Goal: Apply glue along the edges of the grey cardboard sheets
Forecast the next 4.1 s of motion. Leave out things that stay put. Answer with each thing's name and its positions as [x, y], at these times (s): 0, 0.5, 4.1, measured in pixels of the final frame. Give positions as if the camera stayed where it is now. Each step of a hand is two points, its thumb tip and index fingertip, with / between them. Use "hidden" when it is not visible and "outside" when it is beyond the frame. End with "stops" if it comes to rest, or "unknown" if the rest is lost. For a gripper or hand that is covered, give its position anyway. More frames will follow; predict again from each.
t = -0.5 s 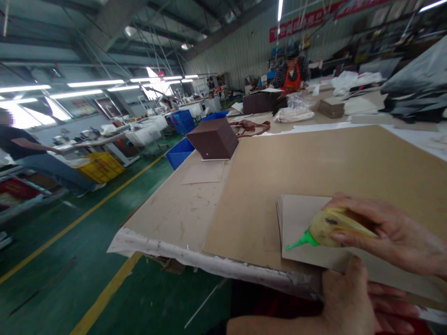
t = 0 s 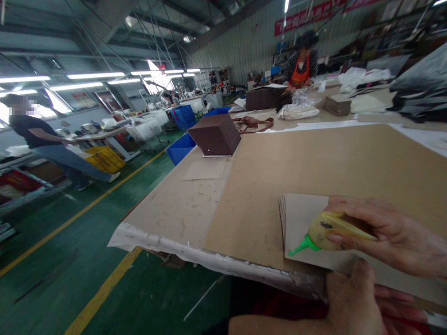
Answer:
yellow glue bottle with green nozzle: [331, 232] [321, 204] [323, 195]
left hand: [358, 258]/[386, 279] [358, 257]/[379, 280] [347, 256]/[367, 275]
right hand: [331, 237]/[322, 224] [319, 204]/[317, 202] [321, 198]/[320, 200]

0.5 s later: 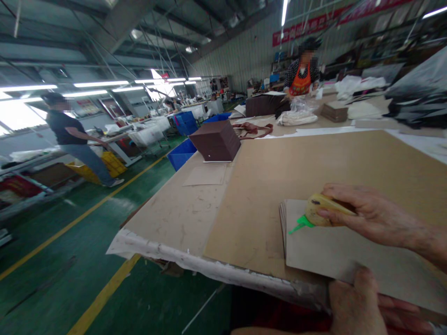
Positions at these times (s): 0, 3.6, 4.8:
yellow glue bottle with green nozzle: [321, 211] [322, 202] [411, 191]
left hand: [361, 265]/[384, 290] [350, 264]/[371, 284] [347, 263]/[396, 303]
right hand: [319, 211]/[318, 209] [321, 205]/[320, 207] [401, 186]/[404, 188]

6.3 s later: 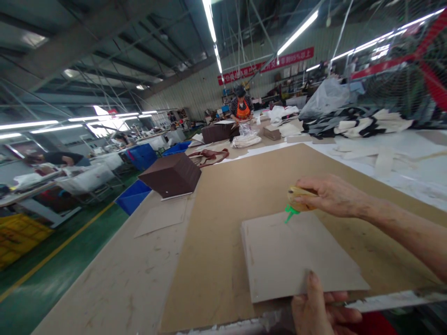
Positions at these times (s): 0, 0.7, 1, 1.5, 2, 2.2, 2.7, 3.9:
yellow glue bottle with green nozzle: [300, 199] [325, 195] [329, 194] [332, 194] [353, 208] [353, 209] hidden [427, 257]
left hand: [306, 270]/[344, 296] [307, 267]/[342, 296] [307, 267]/[340, 296] [309, 267]/[338, 294] [310, 269]/[337, 290] [310, 268]/[337, 290] [312, 269]/[335, 285] [316, 269]/[341, 289]
right hand: [295, 198]/[302, 201] [319, 194]/[327, 197] [325, 193]/[331, 196] [326, 193]/[332, 196] [346, 207]/[351, 210] [344, 207]/[350, 210] unknown

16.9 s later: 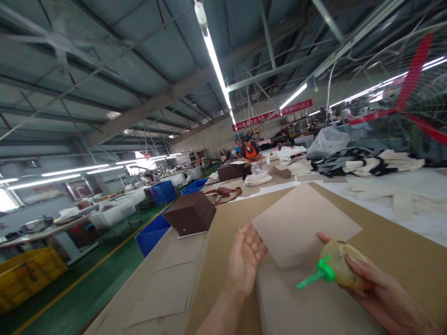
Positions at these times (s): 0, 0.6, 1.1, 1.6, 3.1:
yellow glue bottle with green nozzle: [344, 264] [370, 302] [351, 293] [334, 284] [286, 312]
grey cardboard sheet: [305, 225] [287, 269] [305, 323] [315, 316] [314, 313]
left hand: [244, 229]/[255, 225] [256, 290]/[257, 283] outside [302, 330]/outside [310, 328]/outside
right hand: [346, 254]/[326, 238] [370, 288]/[344, 270] unknown

